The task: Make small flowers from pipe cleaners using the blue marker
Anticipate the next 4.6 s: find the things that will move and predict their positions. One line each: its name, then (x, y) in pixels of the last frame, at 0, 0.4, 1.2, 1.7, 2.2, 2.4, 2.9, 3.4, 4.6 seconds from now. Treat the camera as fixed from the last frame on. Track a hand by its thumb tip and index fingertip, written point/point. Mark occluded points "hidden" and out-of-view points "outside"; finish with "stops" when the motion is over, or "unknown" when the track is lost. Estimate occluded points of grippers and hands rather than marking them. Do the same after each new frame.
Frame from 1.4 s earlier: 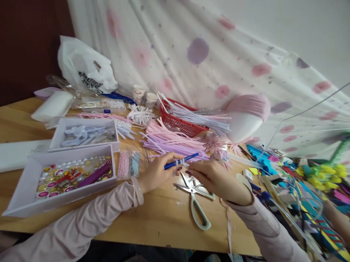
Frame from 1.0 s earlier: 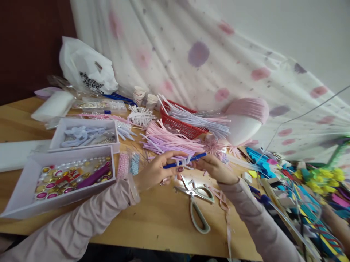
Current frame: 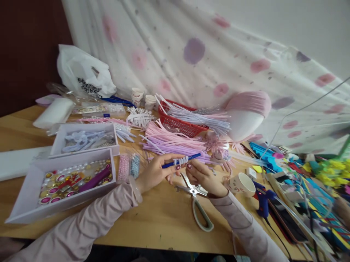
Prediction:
blue marker: (181, 161) (186, 164) (184, 166) (187, 169) (189, 167) (188, 170) (190, 171) (189, 169) (186, 171)
pale blue pipe cleaner: (182, 161) (185, 165) (187, 167) (190, 171) (191, 168) (189, 171) (189, 171) (191, 170) (187, 172)
left hand: (182, 168)/(185, 158) (184, 174)/(185, 163) (181, 170)/(181, 167) (181, 173)/(186, 169) (186, 175)/(182, 164) (184, 171)/(182, 164) (185, 175)/(186, 169) (185, 172)/(183, 168) (180, 176)/(184, 164)
right hand: (187, 166)/(183, 170) (188, 166)/(184, 170) (194, 165)/(185, 164) (194, 165)/(189, 169) (198, 168)/(189, 167) (195, 172)/(185, 170) (194, 175)/(189, 166) (202, 168)/(193, 167) (193, 172)/(189, 172)

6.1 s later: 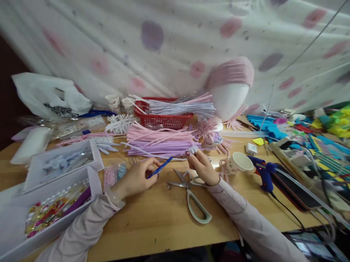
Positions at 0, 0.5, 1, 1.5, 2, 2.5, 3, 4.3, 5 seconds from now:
blue marker: (160, 168) (165, 178) stops
pale blue pipe cleaner: hidden (178, 173) (178, 179) (174, 184) (172, 184) (172, 174) (171, 177) (171, 172) (169, 171)
left hand: (158, 176)/(162, 169) (177, 184)/(180, 170) (177, 188)/(178, 173) (171, 188)/(173, 182) (169, 187)/(173, 184) (166, 177)/(167, 176) (172, 179)/(171, 178) (167, 174)/(171, 170) (169, 172)/(170, 172)

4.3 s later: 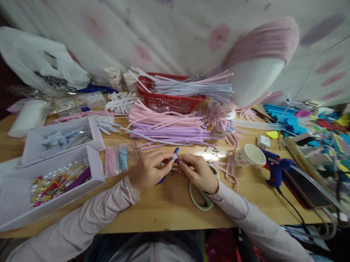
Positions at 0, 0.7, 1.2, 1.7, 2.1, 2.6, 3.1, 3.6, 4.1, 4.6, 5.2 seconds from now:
pale blue pipe cleaner: (175, 159) (174, 158) (178, 166) (181, 168) (181, 167) (179, 167) (175, 171) (175, 165) (176, 162) (173, 166) (183, 163)
left hand: (171, 160)/(176, 157) (173, 159)/(175, 158) (177, 165)/(180, 163) (179, 171)/(182, 168) (179, 170)/(183, 166) (177, 168)/(178, 165) (170, 175)/(172, 170) (175, 159)/(171, 164) (180, 162)/(173, 165) (176, 162)/(171, 168) (175, 167)/(177, 167)
right hand: (179, 162)/(177, 169) (180, 165)/(176, 166) (179, 168)/(183, 162) (176, 171)/(180, 167) (176, 173)/(181, 165) (182, 164)/(182, 167) (181, 163)/(184, 173) (182, 160)/(183, 168) (180, 164)/(174, 166) (181, 169)/(174, 172) (178, 164)/(190, 171)

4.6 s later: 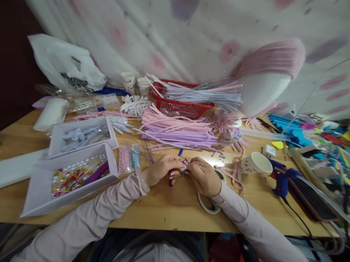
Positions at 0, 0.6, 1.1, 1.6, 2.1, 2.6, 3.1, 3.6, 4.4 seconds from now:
pale blue pipe cleaner: (184, 168) (194, 166) (185, 166) (187, 159) (187, 160) (186, 161) (186, 163) (186, 159) (184, 160)
left hand: (189, 164)/(182, 169) (187, 168)/(188, 168) (185, 164)/(187, 166) (185, 163)/(187, 158) (183, 164)/(191, 157) (181, 160)/(189, 158) (183, 167)/(187, 160) (183, 163)/(182, 163) (181, 157)/(182, 163)
right hand: (191, 171)/(185, 174) (190, 166)/(200, 174) (190, 168)/(197, 179) (191, 164)/(188, 172) (189, 165)/(185, 164) (191, 164)/(186, 164) (189, 165)/(186, 171) (189, 165)/(184, 170) (188, 167)/(179, 161)

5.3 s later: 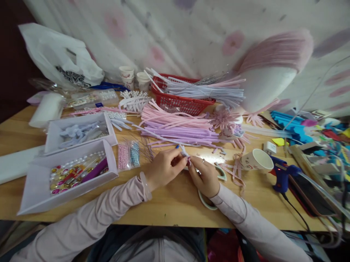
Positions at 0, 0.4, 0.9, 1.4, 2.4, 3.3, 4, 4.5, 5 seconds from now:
pale blue pipe cleaner: (185, 154) (186, 157) (185, 160) (184, 158) (190, 164) (192, 158) (193, 161) (187, 155) (188, 155)
left hand: (186, 158)/(180, 166) (183, 161)/(183, 168) (180, 164)/(179, 170) (181, 164)/(178, 170) (186, 167)/(183, 175) (193, 163)/(192, 163) (191, 167)/(190, 164) (187, 160)/(187, 161) (191, 160)/(186, 153)
right hand: (190, 164)/(182, 161) (190, 165)/(182, 163) (188, 168)/(183, 168) (189, 166)/(185, 169) (192, 160)/(189, 165) (197, 158)/(192, 152) (198, 160)/(191, 155) (192, 166)/(189, 157) (191, 167)/(185, 161)

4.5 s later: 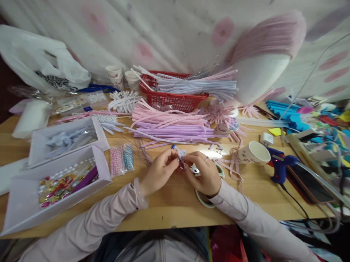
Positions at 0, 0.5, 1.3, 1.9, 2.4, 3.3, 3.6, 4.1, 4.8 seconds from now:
pale blue pipe cleaner: (181, 154) (181, 155) (178, 158) (180, 161) (179, 165) (182, 158) (183, 159) stops
left hand: (181, 160)/(181, 161) (184, 160)/(180, 153) (179, 153)/(181, 165) (180, 158)/(186, 162) (178, 164)/(187, 161) (181, 160)/(183, 155) (185, 165)/(185, 156) (183, 162)/(183, 158) (178, 166)/(178, 174)
right hand: (186, 165)/(182, 157) (186, 166)/(178, 161) (184, 165)/(176, 158) (184, 167)/(182, 169) (183, 162)/(185, 168) (186, 160)/(183, 165) (186, 160)/(186, 166) stops

